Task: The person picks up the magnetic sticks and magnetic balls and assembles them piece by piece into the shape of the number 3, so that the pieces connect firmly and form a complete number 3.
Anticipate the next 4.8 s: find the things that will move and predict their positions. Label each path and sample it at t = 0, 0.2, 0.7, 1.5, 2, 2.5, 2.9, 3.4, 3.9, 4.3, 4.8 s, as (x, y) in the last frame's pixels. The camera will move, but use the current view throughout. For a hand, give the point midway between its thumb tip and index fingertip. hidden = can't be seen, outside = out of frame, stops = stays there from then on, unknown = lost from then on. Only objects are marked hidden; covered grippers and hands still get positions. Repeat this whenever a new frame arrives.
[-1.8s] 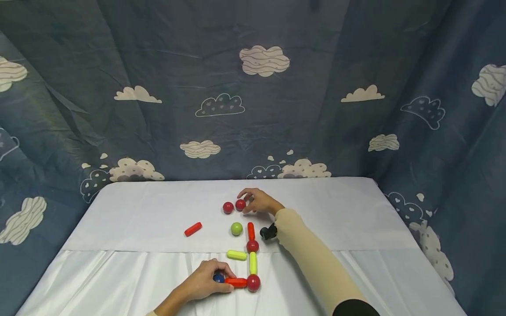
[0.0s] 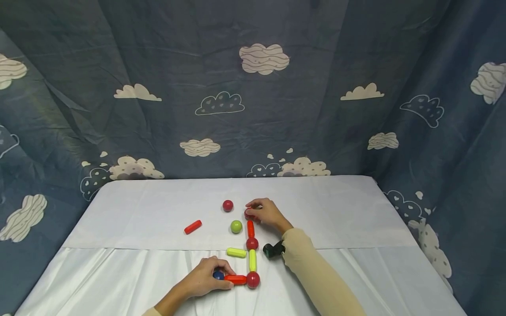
red magnetic stick: (193, 227) (193, 227) (193, 227) (193, 227) (193, 227) (193, 227) (193, 227) (193, 227) (194, 227) (192, 227) (207, 222)
left hand: (243, 279) (242, 279) (243, 279) (243, 279) (243, 279) (243, 279) (243, 280) (214, 239) (203, 224) (201, 226) (216, 221)
right hand: (253, 209) (253, 211) (253, 212) (258, 211) (261, 224) stops

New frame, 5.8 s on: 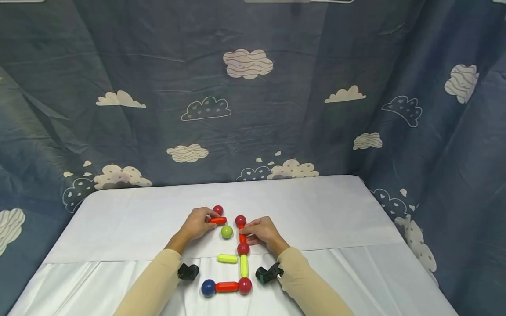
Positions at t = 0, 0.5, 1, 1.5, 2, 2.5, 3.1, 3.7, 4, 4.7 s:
green magnetic ball: (227, 232) (227, 232) (227, 232) (227, 232) (227, 232) (228, 233) (228, 234) (214, 230) (209, 227) (212, 225)
left hand: (225, 221) (230, 222) (233, 223) (232, 223) (228, 227) (238, 233) (238, 234) (225, 230) (219, 226) (222, 224)

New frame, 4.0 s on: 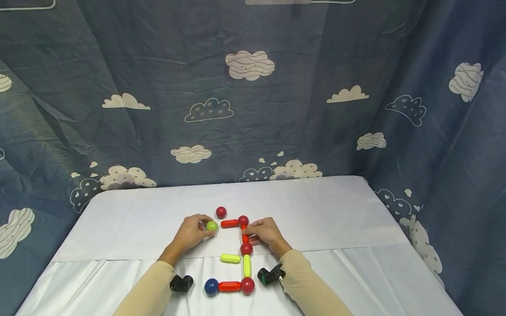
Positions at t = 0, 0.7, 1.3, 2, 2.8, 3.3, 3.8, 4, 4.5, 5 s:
yellow-green magnetic stick: (230, 258) (230, 258) (230, 258) (230, 258) (230, 258) (230, 258) (230, 258) (230, 257) (228, 248) (231, 248)
left hand: (222, 226) (225, 224) (225, 224) (225, 223) (231, 242) (239, 255) (238, 259) (238, 258) (237, 249) (239, 248)

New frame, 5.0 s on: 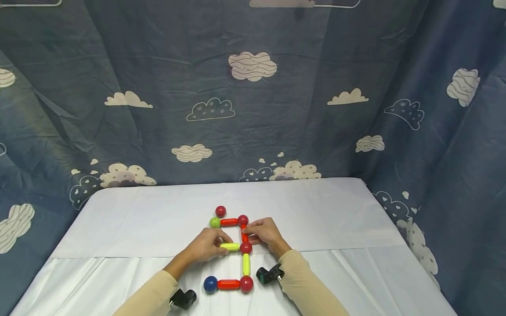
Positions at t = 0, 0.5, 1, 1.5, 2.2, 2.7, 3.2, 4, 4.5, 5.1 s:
red magnetic ball: (221, 212) (221, 212) (221, 212) (221, 212) (221, 212) (221, 210) (216, 206) (210, 211) (203, 228) (208, 242)
left hand: (238, 247) (239, 248) (238, 243) (233, 222) (231, 207) (232, 211) (227, 205) (223, 209) (214, 227) (219, 242)

